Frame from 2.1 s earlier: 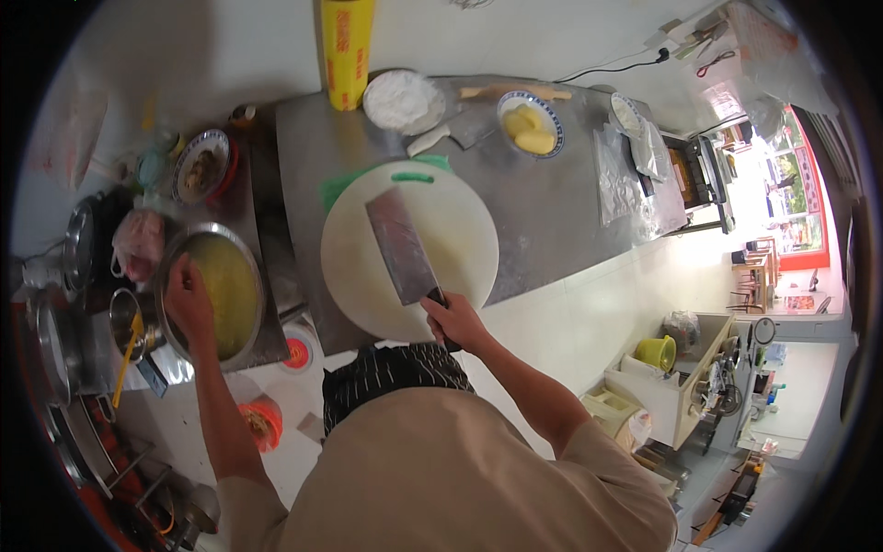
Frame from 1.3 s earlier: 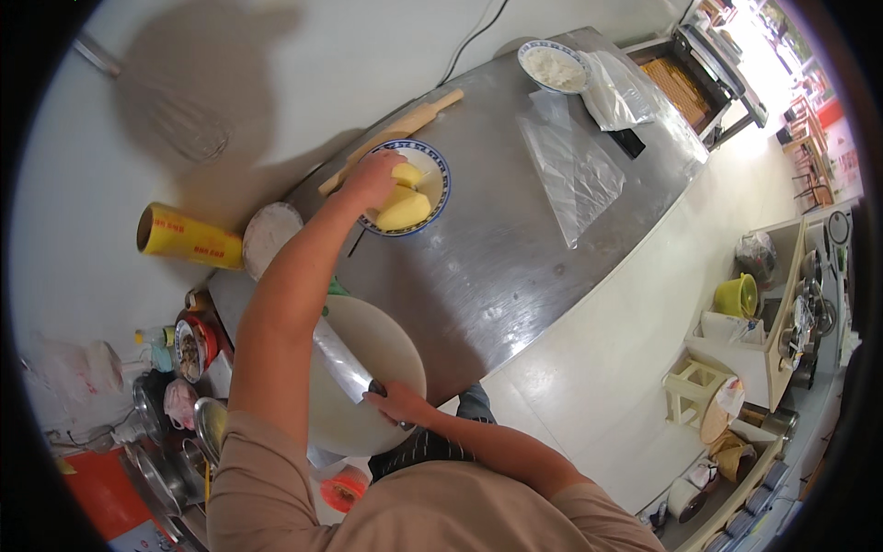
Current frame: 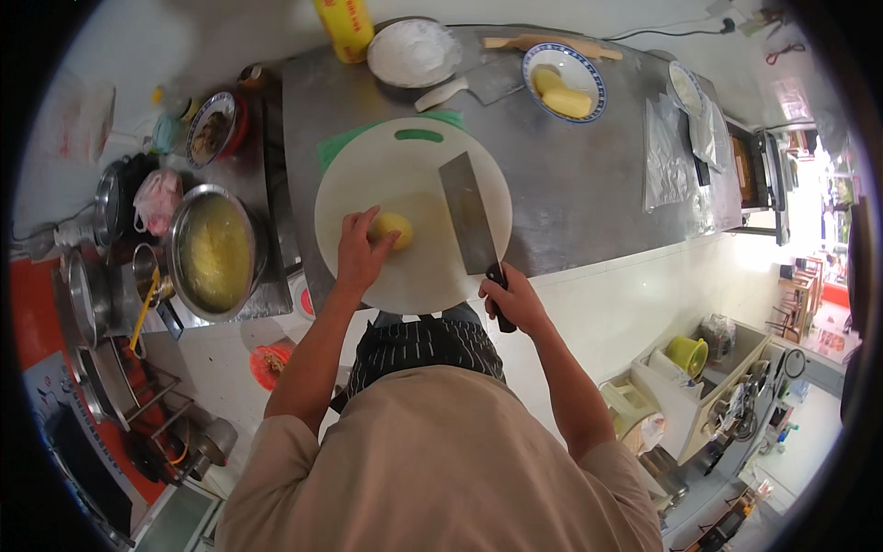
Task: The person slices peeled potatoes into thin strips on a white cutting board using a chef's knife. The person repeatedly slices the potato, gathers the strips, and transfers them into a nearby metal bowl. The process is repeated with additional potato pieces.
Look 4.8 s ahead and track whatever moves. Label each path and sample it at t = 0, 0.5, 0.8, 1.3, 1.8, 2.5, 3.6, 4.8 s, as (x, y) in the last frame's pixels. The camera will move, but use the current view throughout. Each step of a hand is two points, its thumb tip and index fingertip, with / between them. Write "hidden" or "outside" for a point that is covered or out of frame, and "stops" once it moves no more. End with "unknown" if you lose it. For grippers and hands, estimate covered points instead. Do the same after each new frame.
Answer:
black-handled cleaver: (472, 221) (457, 231) (442, 231) (444, 236) (427, 231) (445, 249) (443, 263) (439, 268)
peeled potato: (390, 230) (398, 222) (401, 230) (410, 227) (409, 238) (412, 243) stops
left hand: (392, 239)/(377, 211) (406, 235)/(397, 205) (403, 221)/(394, 223) (417, 236)/(403, 202) (418, 257)/(404, 228) (414, 262)/(415, 240) stops
right hand: (483, 280)/(483, 280) (474, 288)/(480, 293) (466, 288)/(467, 280) (469, 292)/(475, 283) (452, 289)/(464, 283) (480, 300)/(482, 300) (478, 311)/(483, 312) (486, 329)/(494, 327)

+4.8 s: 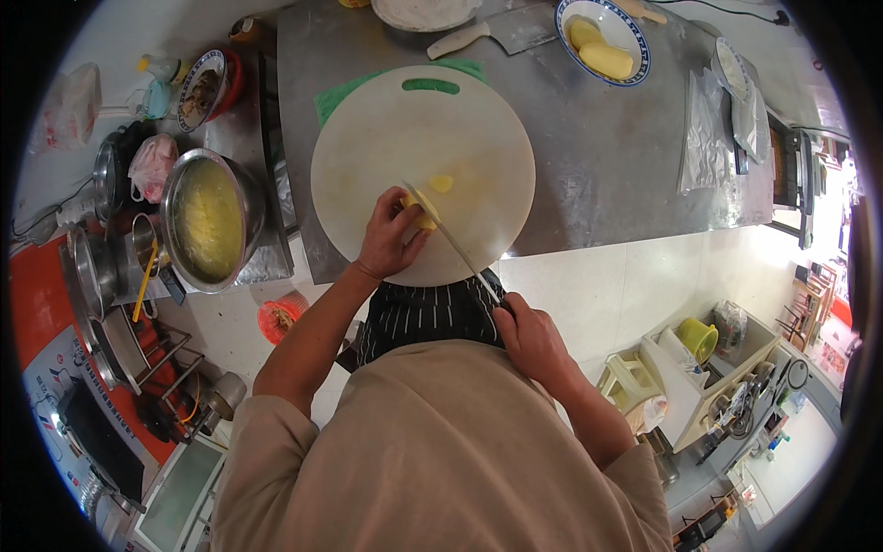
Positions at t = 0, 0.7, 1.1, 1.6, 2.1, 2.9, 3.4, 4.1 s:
black-handled cleaver: (448, 239) (443, 224) (439, 224) (449, 238) (455, 249) (487, 212) (473, 220) (460, 216)
peeled potato: (419, 213) (420, 211) (395, 212) hidden hidden (394, 208) (417, 207) (413, 210)
left hand: (423, 231)/(422, 206) (433, 230)/(426, 199) (370, 195)/(371, 167) (413, 210)/(418, 189) (425, 185)/(434, 168) (391, 217)/(383, 182) (422, 226)/(416, 193) (411, 228)/(418, 201)
right hand: (497, 312)/(506, 310) (482, 276)/(487, 272) (472, 282)/(483, 276) (472, 294)/(494, 288) (489, 308)/(510, 300) (516, 282)/(525, 281) (503, 286)/(517, 290) (504, 279)/(503, 271)

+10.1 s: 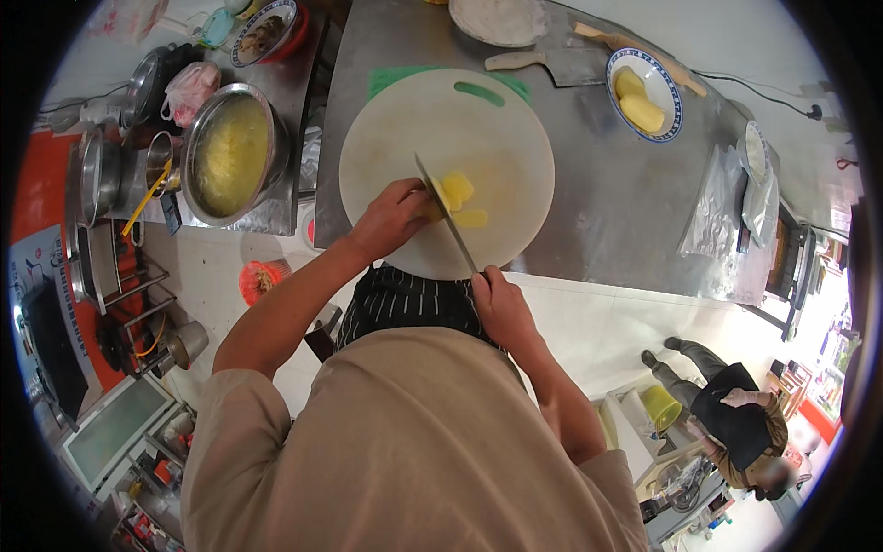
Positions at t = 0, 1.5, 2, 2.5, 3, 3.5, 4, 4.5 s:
black-handled cleaver: (447, 217) (443, 233) (436, 229) (437, 232) (437, 234) (432, 225) (421, 208) (425, 217)
peeled potato: (437, 204) (440, 199) (443, 195) (435, 192) (453, 210) (462, 217) (439, 188) (452, 201)
left hand: (422, 221)/(430, 195) (415, 206)/(424, 185) (429, 183)/(431, 180) (428, 173)/(436, 165) (444, 203)/(454, 201) (449, 214)/(455, 210) (461, 222)/(469, 214) (465, 213)/(471, 205)
right hand: (477, 277)/(483, 283) (457, 274)/(469, 275) (445, 273)/(459, 277) stops

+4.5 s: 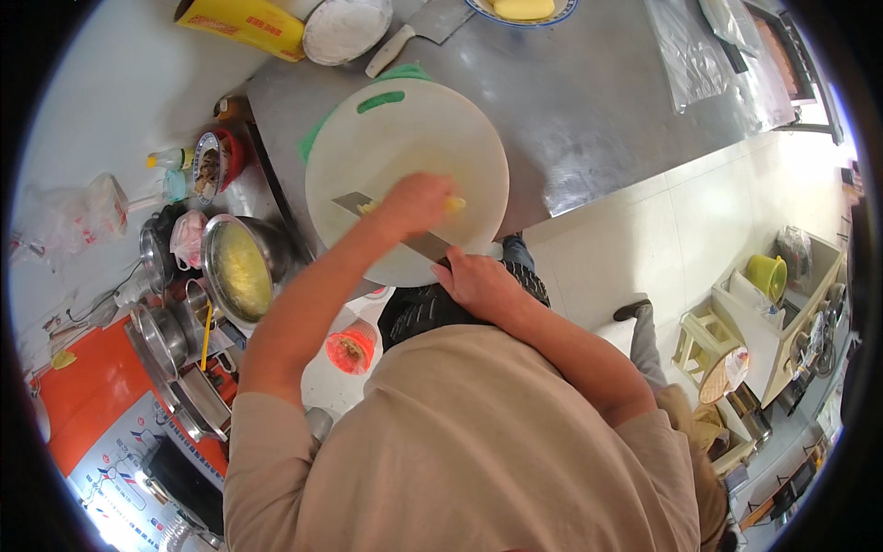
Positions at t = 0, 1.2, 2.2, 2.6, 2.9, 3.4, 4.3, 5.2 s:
left hand: (438, 207)/(439, 197) (389, 212)/(389, 206) (376, 213)/(375, 210) (378, 212)/(387, 203) (374, 209)/(376, 206) (386, 205)/(381, 204) (365, 211)/(367, 207) (397, 213)/(391, 202)

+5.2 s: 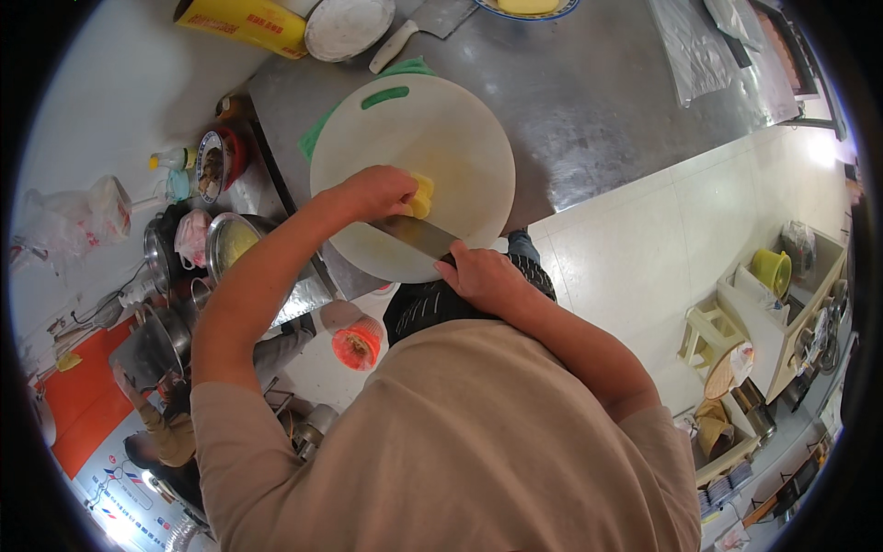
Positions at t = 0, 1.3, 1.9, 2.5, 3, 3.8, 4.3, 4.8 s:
left hand: (402, 209)/(396, 198) (402, 204)/(402, 195) (401, 239)/(396, 218) (413, 235)/(406, 218) stops
right hand: (439, 268)/(462, 261) (439, 267)/(462, 260) (459, 252)/(478, 256) (472, 260)/(487, 260) (479, 279)/(493, 276) (468, 267)/(483, 263) (479, 280)/(495, 277) (469, 262)/(484, 259)

